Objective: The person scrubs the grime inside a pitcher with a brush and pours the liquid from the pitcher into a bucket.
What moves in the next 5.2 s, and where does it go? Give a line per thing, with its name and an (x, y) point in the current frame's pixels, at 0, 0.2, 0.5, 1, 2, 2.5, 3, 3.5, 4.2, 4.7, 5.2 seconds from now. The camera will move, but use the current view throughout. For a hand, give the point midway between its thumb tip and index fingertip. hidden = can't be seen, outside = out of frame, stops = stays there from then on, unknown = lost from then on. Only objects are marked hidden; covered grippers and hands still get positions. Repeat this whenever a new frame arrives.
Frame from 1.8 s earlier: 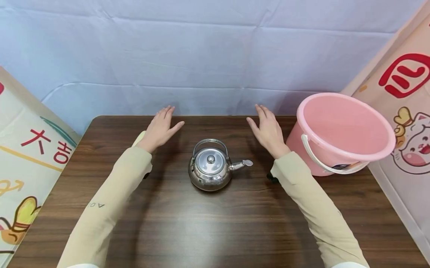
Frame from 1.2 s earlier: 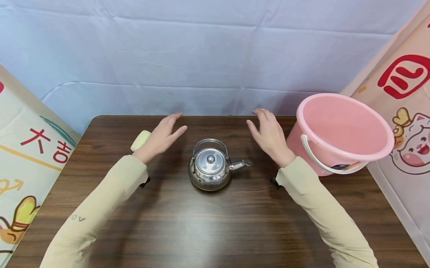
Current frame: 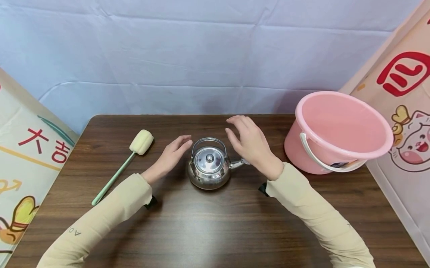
round steel teapot lid: (209, 160) (209, 160) (209, 160) (209, 160) (206, 160) (206, 160) (207, 159) (206, 159) (211, 149) (220, 142) (232, 135)
left hand: (197, 138) (198, 141) (199, 144) (201, 145) stops
right hand: (232, 126) (228, 129) (222, 135) (217, 146) (211, 157) (210, 158) (210, 157) (211, 156) (216, 146) (225, 138) (237, 132)

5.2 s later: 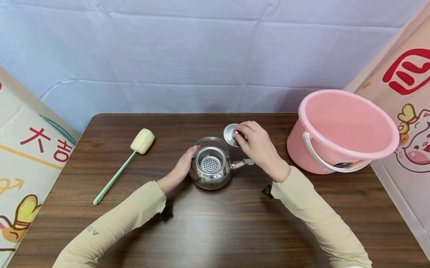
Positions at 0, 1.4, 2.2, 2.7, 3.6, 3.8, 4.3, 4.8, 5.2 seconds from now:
round steel teapot lid: (233, 135) (242, 141) (243, 146) stops
right hand: (239, 131) (247, 138) (248, 144) (248, 146) (249, 138) (246, 136) (240, 136) (232, 141) (227, 147)

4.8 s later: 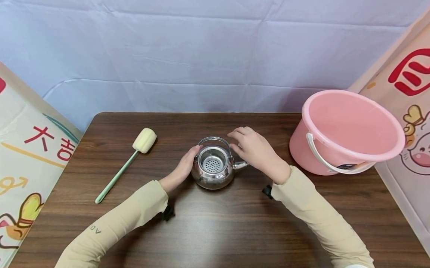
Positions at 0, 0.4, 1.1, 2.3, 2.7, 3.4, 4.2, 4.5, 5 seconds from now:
right hand: (234, 141) (229, 147) (219, 158) (211, 173) (211, 173) (211, 173) (210, 172) (211, 170) (213, 169)

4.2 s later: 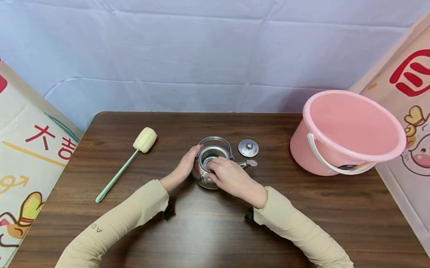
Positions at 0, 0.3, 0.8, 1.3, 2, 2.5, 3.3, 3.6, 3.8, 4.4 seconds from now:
perforated steel tea strainer: (212, 159) (212, 159) (213, 159) (212, 159) (213, 157) (214, 154) (224, 143) (231, 138) (234, 136) (247, 131)
right hand: (211, 172) (211, 170) (214, 169) (214, 170) (215, 167) (216, 165) (226, 153) (232, 148) (236, 146) (248, 139)

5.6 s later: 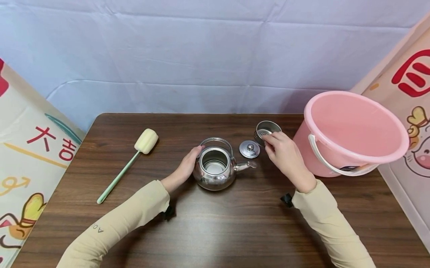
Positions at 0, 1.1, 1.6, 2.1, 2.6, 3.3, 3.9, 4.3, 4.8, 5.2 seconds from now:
perforated steel tea strainer: (267, 132) (272, 139) (273, 142) stops
right hand: (269, 141) (274, 146) (274, 148) (274, 150) (273, 150) (271, 142) (260, 144) (255, 145) (248, 149) (245, 151)

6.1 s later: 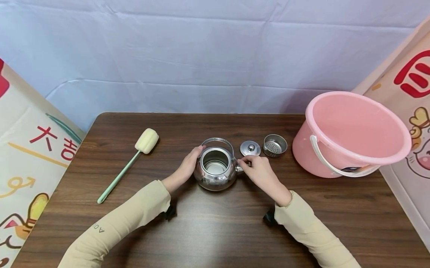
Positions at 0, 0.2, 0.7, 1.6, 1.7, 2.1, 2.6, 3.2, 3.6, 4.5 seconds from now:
stainless steel teapot: (216, 167) (216, 167) (215, 167) (217, 158) (218, 157) (220, 149) (223, 140) (229, 130) (239, 120) (255, 110)
left hand: (208, 146) (208, 147) (207, 146) (207, 139) (208, 137) (210, 131) (213, 123) (220, 113) (227, 101) (242, 88)
right hand: (244, 161) (244, 161) (243, 163) (247, 151) (247, 149) (250, 143) (252, 133) (260, 125) (270, 117) (289, 106)

